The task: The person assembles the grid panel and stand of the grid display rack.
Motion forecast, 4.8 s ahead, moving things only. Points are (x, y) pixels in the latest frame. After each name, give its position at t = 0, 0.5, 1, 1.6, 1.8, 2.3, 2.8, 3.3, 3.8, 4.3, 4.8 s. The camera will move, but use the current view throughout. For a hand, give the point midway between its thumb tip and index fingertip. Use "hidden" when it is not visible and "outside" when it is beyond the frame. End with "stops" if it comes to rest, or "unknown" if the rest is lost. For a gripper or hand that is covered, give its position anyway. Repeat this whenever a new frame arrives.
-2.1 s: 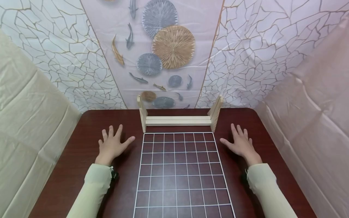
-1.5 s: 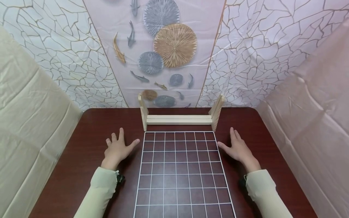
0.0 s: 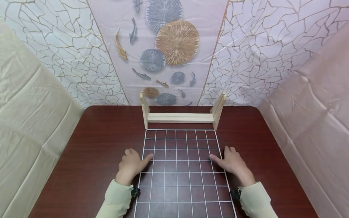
white wire grid panel: (183, 166) (183, 166) (183, 166) (183, 166) (183, 166) (183, 167) (182, 166) (183, 164) (184, 160) (185, 157) (185, 154)
left hand: (145, 153) (150, 156) (153, 156) (155, 156) (154, 157) (153, 156) (153, 156) (152, 155) (152, 151) (150, 147) (146, 146)
right hand: (221, 150) (219, 155) (218, 156) (218, 157) (217, 157) (218, 158) (218, 157) (219, 155) (221, 150) (224, 147) (228, 145)

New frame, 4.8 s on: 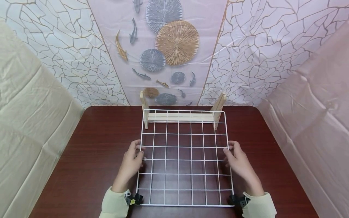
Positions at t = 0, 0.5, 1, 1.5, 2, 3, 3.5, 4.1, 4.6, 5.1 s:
white wire grid panel: (185, 154) (185, 151) (184, 149) (184, 148) (184, 147) (184, 142) (184, 142) (185, 143) stops
left hand: (146, 146) (144, 142) (147, 141) (145, 139) (144, 138) (142, 136) (142, 136) (144, 136) stops
right hand: (228, 145) (233, 143) (232, 141) (232, 140) (233, 139) (232, 130) (216, 133) (179, 146) (174, 147) (174, 148)

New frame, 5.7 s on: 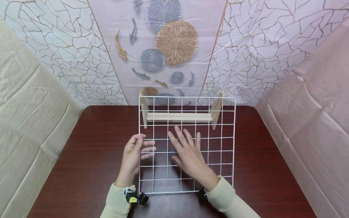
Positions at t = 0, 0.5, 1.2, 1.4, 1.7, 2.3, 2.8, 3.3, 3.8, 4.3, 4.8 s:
white wire grid panel: (188, 145) (187, 143) (189, 145) (189, 145) (189, 146) (194, 145) (198, 147) stops
left hand: (147, 136) (146, 135) (149, 136) (149, 137) (150, 137) (152, 136) (142, 124) (143, 108) (145, 104) (149, 104) (149, 105)
right hand: (175, 144) (178, 142) (180, 141) (181, 142) (183, 144) (188, 143) (191, 146) stops

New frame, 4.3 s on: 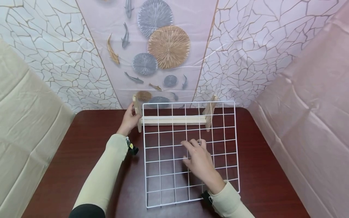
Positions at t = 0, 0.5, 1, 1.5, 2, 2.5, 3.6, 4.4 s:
wooden rack stand: (174, 120) (174, 120) (175, 122) (175, 125) (175, 128) (177, 133) (178, 143) (179, 148)
left hand: (142, 107) (143, 108) (144, 110) (142, 114) (142, 118) (142, 124) (142, 134) (141, 141)

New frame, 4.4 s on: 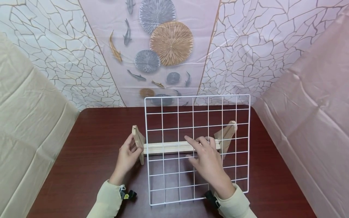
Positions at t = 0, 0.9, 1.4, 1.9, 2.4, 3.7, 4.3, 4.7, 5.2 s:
white wire grid panel: (201, 150) (202, 147) (207, 126) (206, 112) (204, 101) (196, 86) (193, 83) (192, 85) (190, 87)
right hand: (190, 146) (191, 144) (191, 123) (191, 109) (191, 98) (181, 84) (178, 81) (177, 82) (174, 83)

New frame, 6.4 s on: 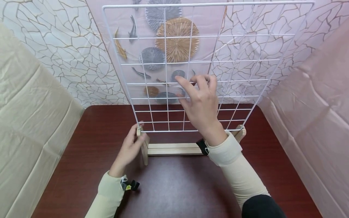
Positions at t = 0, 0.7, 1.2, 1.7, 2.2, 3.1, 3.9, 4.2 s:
left hand: (149, 127) (146, 117) stops
right hand: (179, 86) (179, 85) (181, 87) (237, 96) (250, 103) (248, 110) (246, 112) (246, 113)

